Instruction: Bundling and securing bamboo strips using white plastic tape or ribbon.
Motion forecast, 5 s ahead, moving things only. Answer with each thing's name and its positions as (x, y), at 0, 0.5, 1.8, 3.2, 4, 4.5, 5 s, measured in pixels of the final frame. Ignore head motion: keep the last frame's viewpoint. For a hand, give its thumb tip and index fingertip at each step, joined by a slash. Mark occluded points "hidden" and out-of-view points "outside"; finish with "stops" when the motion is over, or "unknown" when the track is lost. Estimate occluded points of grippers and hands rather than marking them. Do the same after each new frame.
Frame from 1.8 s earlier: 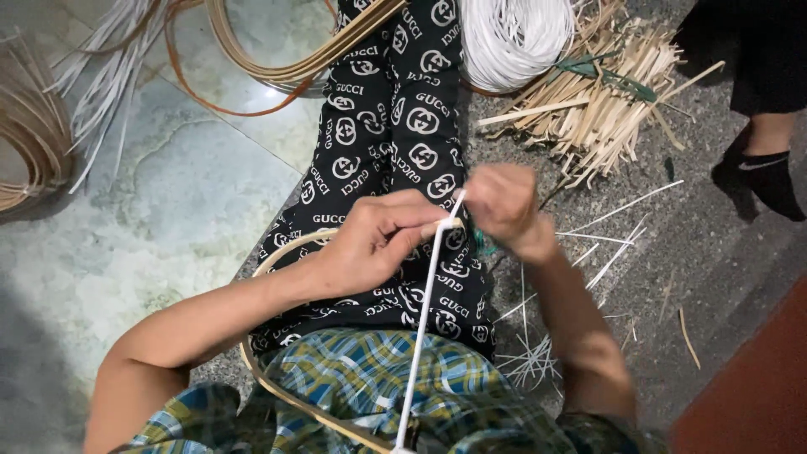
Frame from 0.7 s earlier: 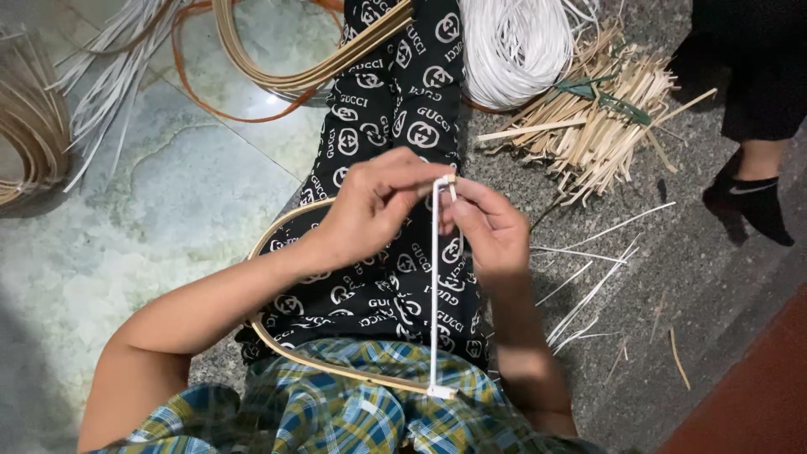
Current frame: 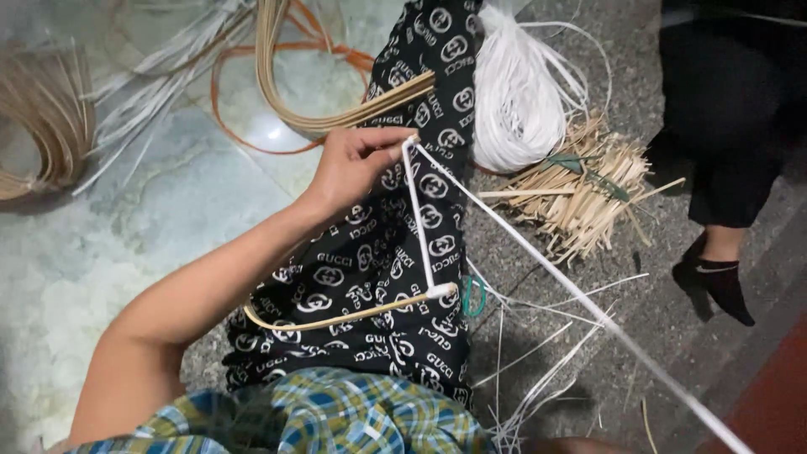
U-shaped bamboo frame with white-wrapped crossbar: (417, 221) (448, 289) (453, 287) (438, 325) (435, 323) (434, 326) (422, 259)
white plastic ribbon strand: (593, 309) (476, 214) (480, 256) (471, 252) (465, 275) (451, 232) (438, 196)
left hand: (401, 152)/(414, 135) (435, 199)/(457, 182) (441, 219)/(464, 204) (449, 223)/(465, 211) (443, 226)/(458, 215) (445, 238)/(460, 234) (440, 218)/(456, 209)
right hand: (563, 297)/(560, 289) (482, 222)/(480, 213) (475, 218)/(478, 216) (470, 222)/(474, 224) (465, 227)/(474, 228) (464, 233)/(462, 220) (593, 187)/(585, 145)

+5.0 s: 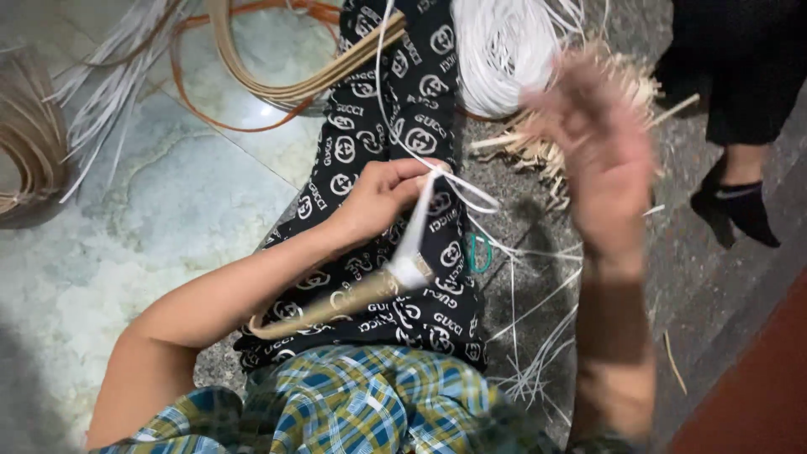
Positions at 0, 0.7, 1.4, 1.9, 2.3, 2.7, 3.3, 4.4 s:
U-shaped bamboo frame with white-wrapped crossbar: (415, 230) (401, 286) (378, 338) (386, 318) (319, 86) outside outside (478, 76)
green-handled scissors: (478, 252) (478, 252) (478, 252) (478, 252) (478, 252) (478, 252) (458, 227) (437, 255)
white plastic ribbon strand: (422, 160) (410, 180) (358, 132) (419, 101) (479, 70) (328, 155) (439, 121) (467, 175)
left hand: (427, 183)/(444, 171) (423, 208)/(441, 199) (446, 269)/(461, 274) (447, 281)/(468, 280) (343, 10)/(377, 6) outside (398, 84)/(429, 39) (441, 195)/(443, 169)
right hand: (578, 124)/(565, 75) (504, 246)/(500, 267) (407, 148)/(416, 150) unknown

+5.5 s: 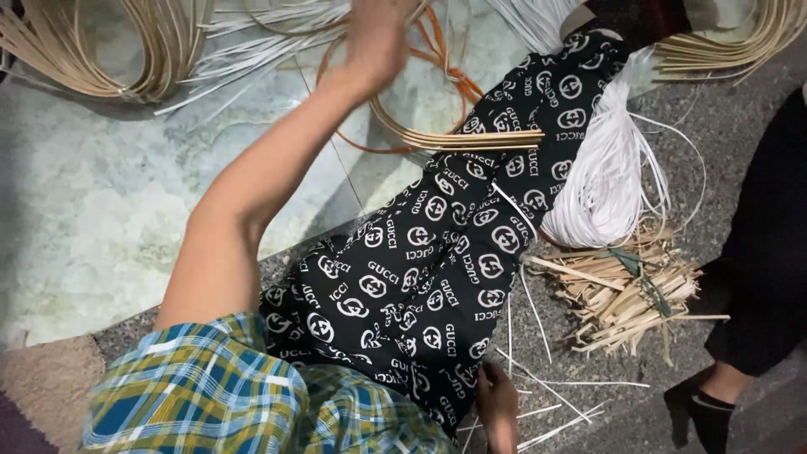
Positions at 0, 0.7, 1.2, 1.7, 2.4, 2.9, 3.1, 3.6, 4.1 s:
long curved bamboo strip: hidden (391, 131) (427, 120) (455, 192) (448, 180) (486, 189) stops
short flat bamboo stick: hidden hidden hidden hidden (619, 350) (543, 265) (533, 259) (543, 235) (538, 235)
right hand: (480, 367)/(483, 359) (482, 351)/(485, 344) (493, 343)/(498, 331) (577, 343)/(583, 339) (616, 368)/(612, 366) (548, 324)/(563, 306) (542, 310)/(550, 303) (532, 314)/(536, 306) (534, 313)/(538, 308)

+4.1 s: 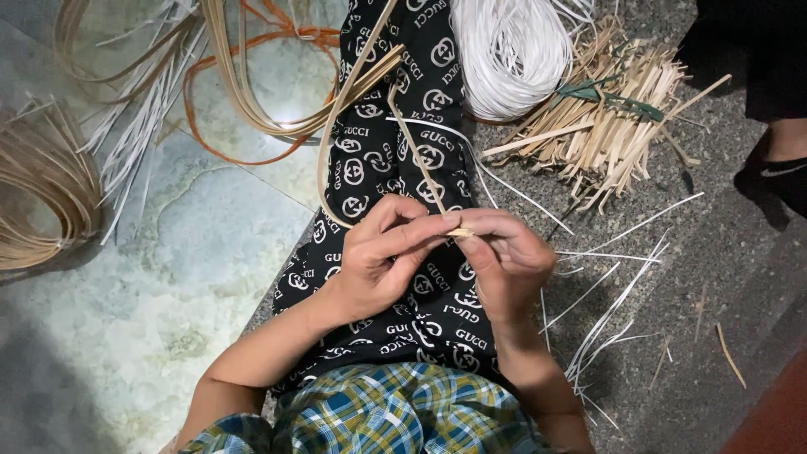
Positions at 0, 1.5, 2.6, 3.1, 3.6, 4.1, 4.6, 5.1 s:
long curved bamboo strip: (325, 141) (232, 119) (268, 179) (260, 197) (239, 206) (278, 169) (283, 163) (260, 169)
white plastic ribbon strand: hidden (794, 155) (459, 159) (344, 169) (523, 214) (449, 180) (471, 217) (472, 225)
left hand: (427, 244)/(450, 219) (368, 179)/(374, 167) (435, 242)/(443, 233) (432, 285)/(435, 276) (423, 279)/(427, 273) (408, 210)/(417, 188) (410, 218)/(419, 196) (410, 211)/(419, 191)
right hand: (462, 232)/(466, 224) (724, 215)/(733, 204) (520, 241)/(510, 226) (405, 192)/(392, 158) (633, 77)/(601, 62) (470, 197)/(458, 179) (444, 210)/(442, 195) (447, 215)/(442, 205)

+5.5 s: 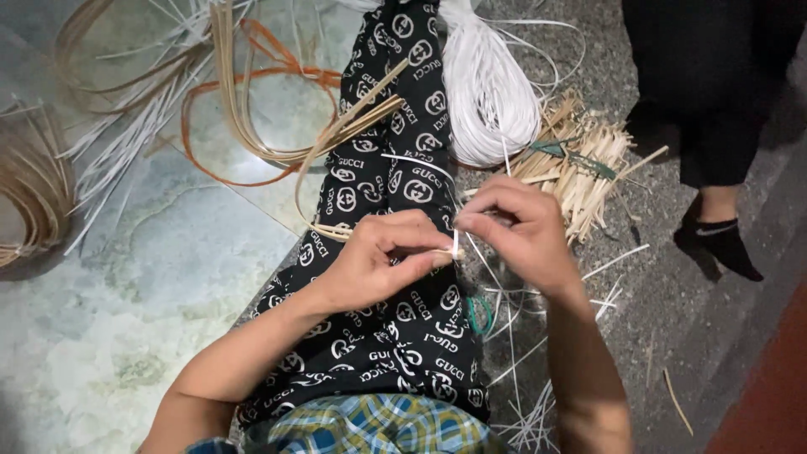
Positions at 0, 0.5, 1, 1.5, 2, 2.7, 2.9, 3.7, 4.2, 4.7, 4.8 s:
long curved bamboo strip: (303, 174) (297, 166) (286, 157) (275, 161) (264, 137) (249, 132) (222, 138) (346, 175) (448, 101) (446, 65) (437, 75)
short flat bamboo stick: hidden hidden hidden hidden hidden hidden hidden (552, 293) (514, 213) (465, 112) (454, 89)
white plastic ribbon strand: (458, 238) (455, 236) (450, 260) (510, 248) (504, 202) (502, 302) (471, 329) (587, 281) (606, 195) (471, 243) (458, 239)
left hand: (435, 259)/(450, 248) (434, 255)/(430, 251) (444, 236)/(455, 226) (437, 261)/(460, 246) (458, 273)/(479, 252) (477, 274)/(479, 256) (466, 267)/(484, 249) (432, 295)/(445, 283) (304, 168)/(311, 168) (344, 159)/(353, 152) (360, 181)/(369, 172)
right hand: (464, 224)/(466, 218) (463, 226)/(465, 225) (438, 288)/(445, 304) (474, 213)/(468, 223) (509, 209)/(501, 226) (490, 268)/(484, 265) (458, 280)/(453, 296) (621, 304)/(634, 281) (794, 265)/(785, 263) (774, 321)/(775, 309) (693, 273)/(697, 255)

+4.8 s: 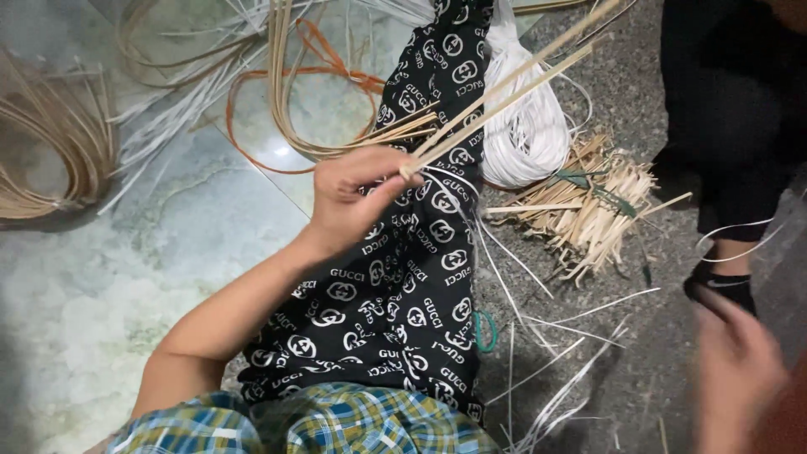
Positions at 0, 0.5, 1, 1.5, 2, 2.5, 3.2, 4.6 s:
long curved bamboo strip: (492, 93) (471, 103) (455, 123) (461, 122) stops
short flat bamboo stick: (504, 107) (503, 126) (525, 139) (569, 213) (513, 167) (510, 162) (507, 156) (558, 163)
white plastic ribbon strand: (485, 246) (440, 207) (448, 226) (441, 198) (480, 216) (437, 193) (441, 204) (439, 182)
left hand: (402, 178)/(412, 171) (409, 207)/(421, 194) (423, 218)/(434, 200) (424, 224)/(433, 206) (409, 209)/(417, 191) (424, 224)/(433, 205) (406, 206)/(418, 194) (419, 213)/(427, 191)
right hand: (692, 318)/(697, 302) (449, 211)/(448, 190) (453, 226)/(456, 219) (445, 182)/(455, 184) (564, 193)/(558, 187) (444, 173)/(451, 172) (472, 212)/(459, 195) (442, 175)/(446, 170)

